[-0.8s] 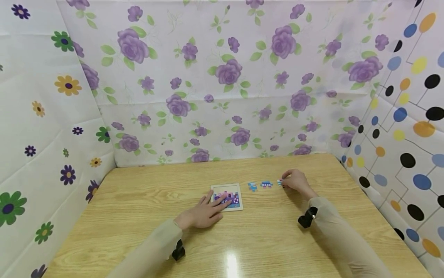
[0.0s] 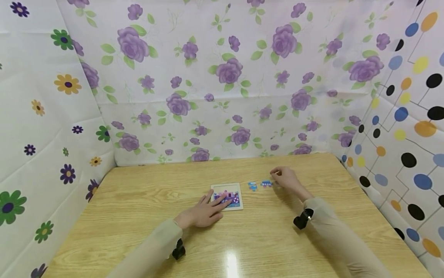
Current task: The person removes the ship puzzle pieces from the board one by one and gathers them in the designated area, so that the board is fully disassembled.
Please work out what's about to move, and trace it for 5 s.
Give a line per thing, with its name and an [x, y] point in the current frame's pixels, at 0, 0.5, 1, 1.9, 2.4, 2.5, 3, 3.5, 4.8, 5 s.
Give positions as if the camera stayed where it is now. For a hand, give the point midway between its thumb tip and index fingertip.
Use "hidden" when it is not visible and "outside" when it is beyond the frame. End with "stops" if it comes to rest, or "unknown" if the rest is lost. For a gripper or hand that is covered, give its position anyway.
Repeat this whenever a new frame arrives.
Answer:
purple and pink puzzle piece with dark patch: [234, 194] [234, 194] [234, 194] [234, 194] [235, 195] [235, 195] [234, 195] [235, 194] [249, 192] [251, 194]
right hand: [268, 172] [258, 176] [247, 178] [233, 192] [233, 194] [233, 194] [233, 193] [233, 193] [250, 190] [252, 192]

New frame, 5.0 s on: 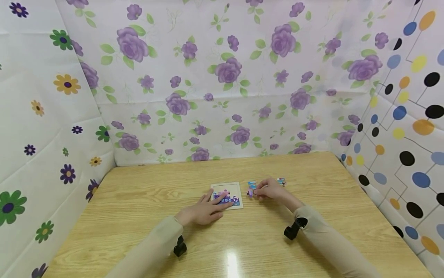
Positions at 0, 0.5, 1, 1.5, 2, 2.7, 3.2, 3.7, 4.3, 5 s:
right hand: [252, 191] [255, 193] [254, 193] [255, 194] [254, 193] [251, 190] [244, 188] [232, 190] [223, 191] [223, 192]

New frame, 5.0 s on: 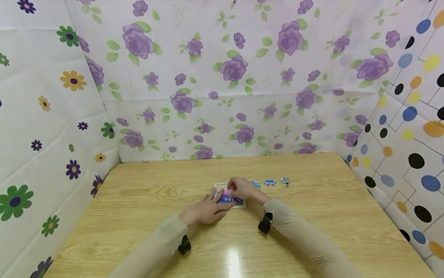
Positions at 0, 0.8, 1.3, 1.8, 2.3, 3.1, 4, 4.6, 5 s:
pink character puzzle piece: [229, 193] [229, 191] [231, 190] [235, 188] [246, 188] [266, 188] [276, 194] stops
right hand: [226, 191] [228, 186] [228, 184] [232, 183] [242, 182] [261, 179] [269, 188] [268, 188] [265, 185]

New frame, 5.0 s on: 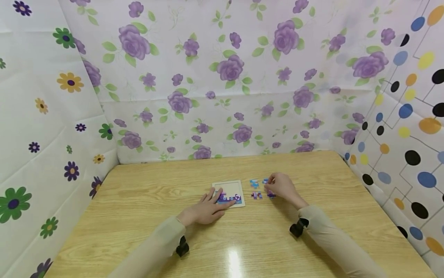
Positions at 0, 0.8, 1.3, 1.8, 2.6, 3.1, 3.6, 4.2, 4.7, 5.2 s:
purple and blue puzzle piece: [221, 195] [221, 195] [221, 195] [221, 195] [221, 195] [220, 196] [219, 195] [222, 189] [234, 186] [246, 187]
right hand: [263, 184] [247, 183] [239, 184] [225, 186] [219, 189] [220, 189] [218, 190] [220, 184] [231, 180] [242, 180]

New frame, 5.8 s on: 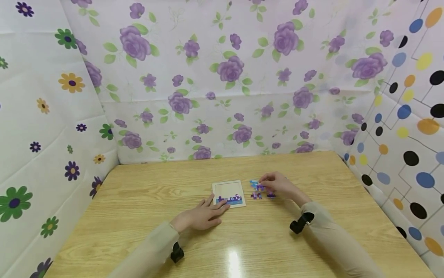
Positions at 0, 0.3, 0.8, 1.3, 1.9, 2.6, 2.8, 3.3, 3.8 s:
purple and blue puzzle piece: [262, 188] [267, 189] [278, 189] [286, 193] stops
right hand: [257, 181] [263, 182] [274, 182] [281, 187] [285, 187] [271, 182] [263, 185] [242, 194] [235, 197]

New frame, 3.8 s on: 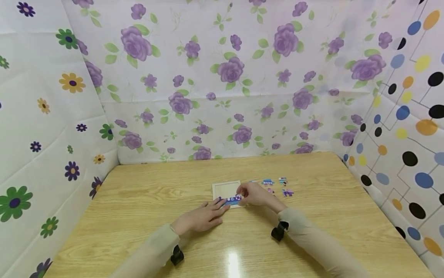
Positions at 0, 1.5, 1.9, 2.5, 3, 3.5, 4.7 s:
puzzle piece with lifebuoy and blue water: [238, 200] [240, 199] [242, 199] [253, 199] [257, 202] [260, 207] [260, 210]
right hand: [235, 197] [235, 192] [238, 192] [248, 192] [253, 195] [255, 198] [258, 207]

